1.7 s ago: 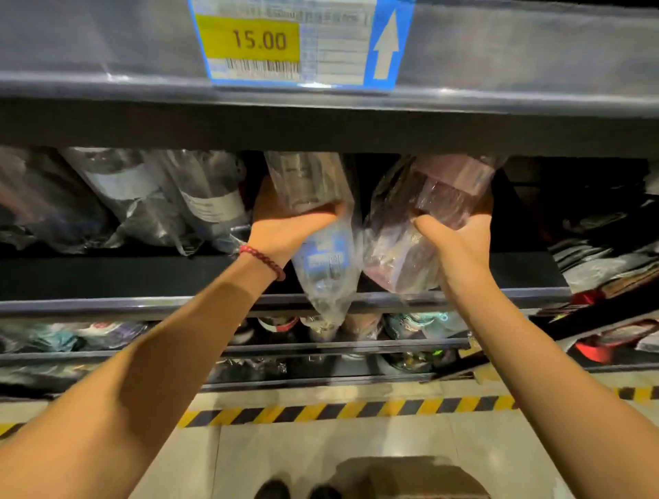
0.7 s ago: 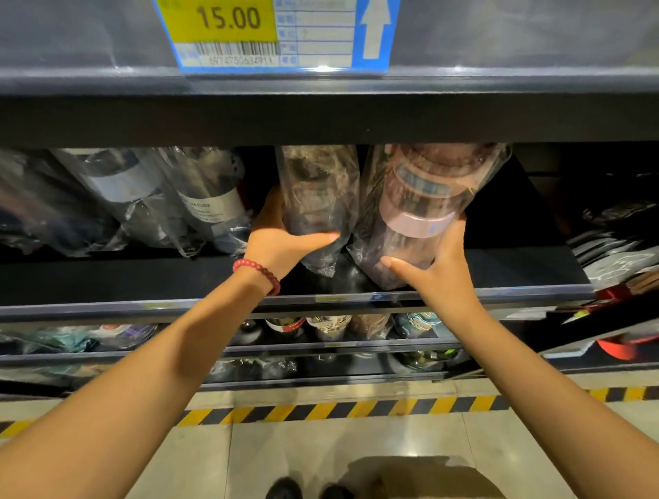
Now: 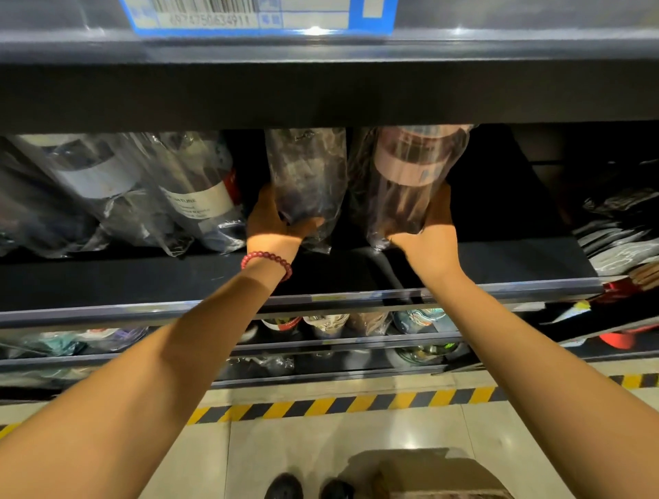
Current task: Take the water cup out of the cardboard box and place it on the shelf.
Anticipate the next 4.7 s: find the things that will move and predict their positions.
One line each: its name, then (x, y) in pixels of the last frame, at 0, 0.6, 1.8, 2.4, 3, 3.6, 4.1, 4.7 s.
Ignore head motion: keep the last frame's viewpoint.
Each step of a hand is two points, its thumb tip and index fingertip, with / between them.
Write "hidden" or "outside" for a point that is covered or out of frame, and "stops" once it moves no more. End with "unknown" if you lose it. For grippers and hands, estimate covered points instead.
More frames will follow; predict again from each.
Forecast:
peach pink bottle with strap: hidden hidden outside outside outside outside outside (594, 489)
left hand: (321, 217)/(288, 185) (320, 217)/(288, 189) outside outside outside outside outside outside/(582, 453)
right hand: (391, 237)/(419, 249) (388, 229)/(441, 180) outside outside outside outside outside outside

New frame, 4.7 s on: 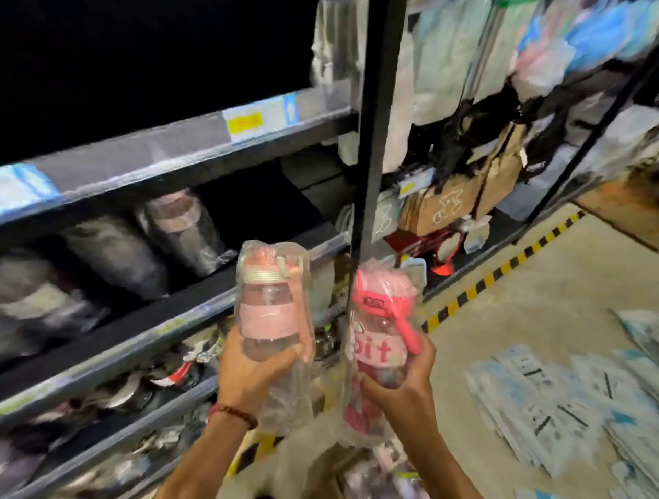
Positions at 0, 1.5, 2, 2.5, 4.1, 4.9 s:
peach pink bottle with strap: (272, 329) (255, 217) (253, 216) (252, 215) (245, 203) (245, 205)
hot pink bottle with lettered band: (377, 348) (306, 200) (297, 194) (296, 197) (285, 187) (287, 188)
left hand: (305, 356)/(281, 321) (274, 209)/(268, 218) unknown
right hand: (353, 379)/(399, 324) (303, 208)/(323, 180) (297, 210)/(317, 177) (291, 226)/(317, 185) (289, 215)/(303, 192) outside

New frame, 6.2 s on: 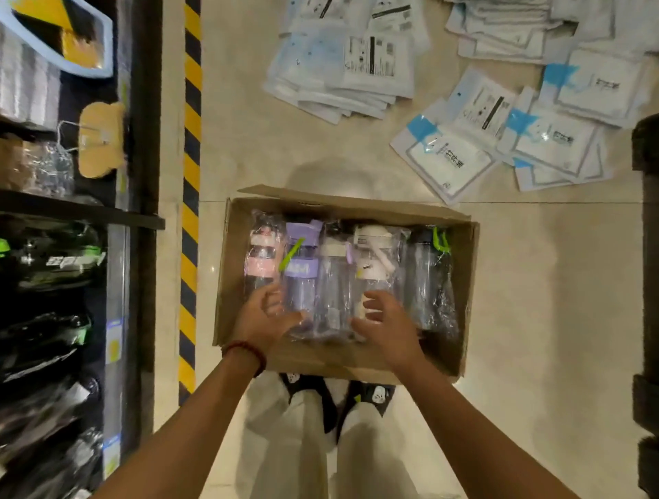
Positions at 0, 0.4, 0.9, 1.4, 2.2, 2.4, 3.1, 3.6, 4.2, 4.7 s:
peach pink bottle with strap: (263, 270) (263, 270) (270, 274) (276, 285) (234, 304) (47, 287) hidden hidden hidden hidden
purple bottle with green handle: (302, 276) (302, 276) (305, 274) (309, 276) (344, 302) (279, 287) hidden hidden hidden hidden
left hand: (306, 313)/(284, 285) (271, 283)/(254, 265) (256, 276)/(249, 274) (276, 286)/(256, 283) (250, 331)/(231, 289) (8, 378)/(56, 260) unknown
right hand: (349, 317)/(361, 292) (294, 284)/(307, 262) (281, 274)/(317, 259) (286, 280)/(317, 259) (311, 305)/(358, 260) (211, 323)/(289, 208) unknown

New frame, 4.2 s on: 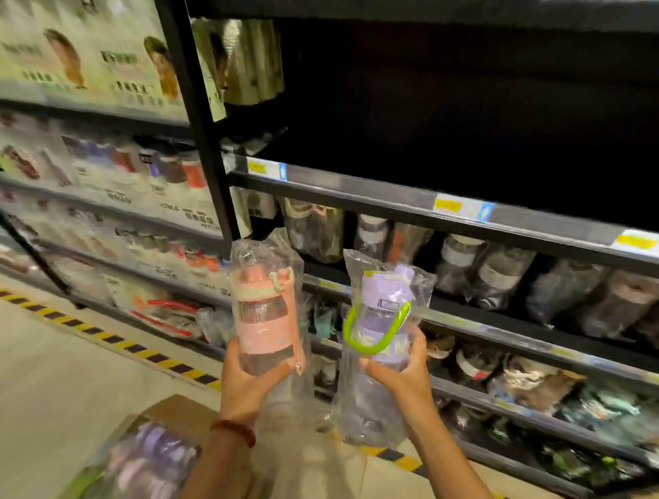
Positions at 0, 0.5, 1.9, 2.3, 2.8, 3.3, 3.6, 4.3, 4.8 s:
peach pink bottle with strap: (268, 334) (265, 265) (296, 231) (282, 231) (281, 229) stops
purple bottle with green handle: (377, 350) (344, 287) (358, 258) (339, 247) (328, 236) (326, 236) (328, 237) (321, 237) (318, 237)
left hand: (300, 359)/(260, 329) (281, 285)/(264, 266) (314, 243)/(296, 235) (293, 250)/(267, 225) (294, 248)/(275, 227) stops
right hand: (360, 369)/(394, 321) (328, 294)/(358, 271) (343, 264)/(373, 251) (328, 255)/(349, 240) (320, 247)/(341, 239) (313, 252)/(334, 239) (315, 248)/(335, 239) (306, 251)/(329, 244) (302, 252)/(326, 246)

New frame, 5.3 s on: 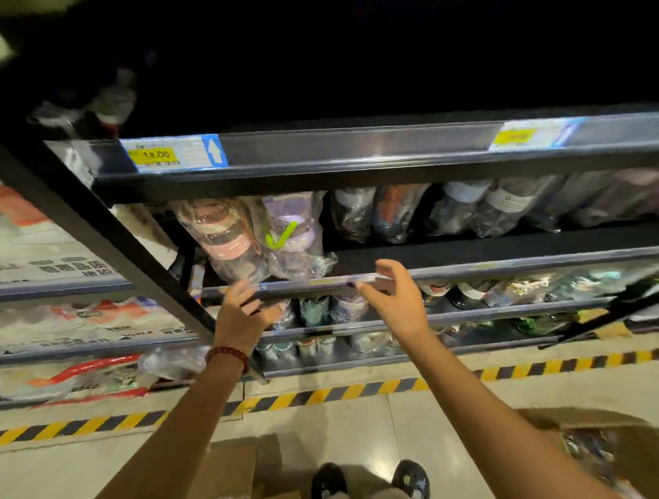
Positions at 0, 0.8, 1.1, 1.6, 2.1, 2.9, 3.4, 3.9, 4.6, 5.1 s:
left hand: (286, 299)/(257, 282) outside outside outside outside outside/(595, 492) outside/(617, 489) outside outside outside
right hand: (358, 281)/(372, 262) outside outside outside outside outside outside outside outside outside

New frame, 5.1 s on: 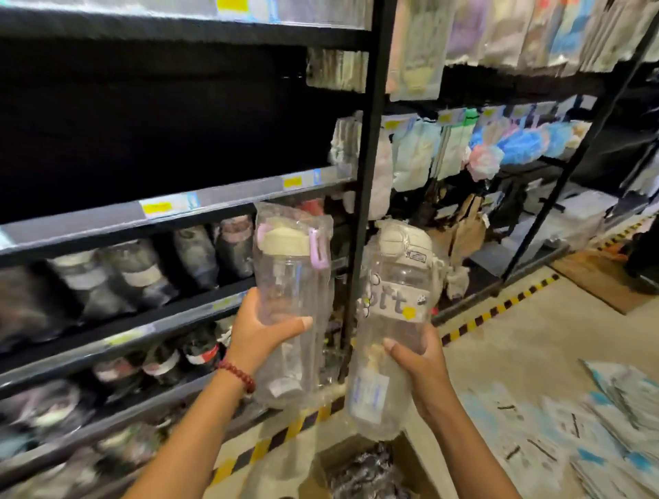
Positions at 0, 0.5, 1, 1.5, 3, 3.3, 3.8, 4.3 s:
clear bottle with cream lid and lilac handle: (288, 309) (18, 465) outside outside outside outside stops
clear bottle with cream strap and yellow dot: (391, 327) (199, 371) (1, 421) outside (40, 302) (33, 304) (30, 307) (22, 312)
left hand: (310, 324)/(286, 283) (62, 451)/(5, 425) outside outside outside outside outside outside
right hand: (378, 346)/(395, 306) (185, 410)/(201, 347) outside/(24, 389) outside (58, 322)/(65, 304) (46, 324)/(58, 308) (16, 329)/(48, 306) (8, 337)/(31, 314)

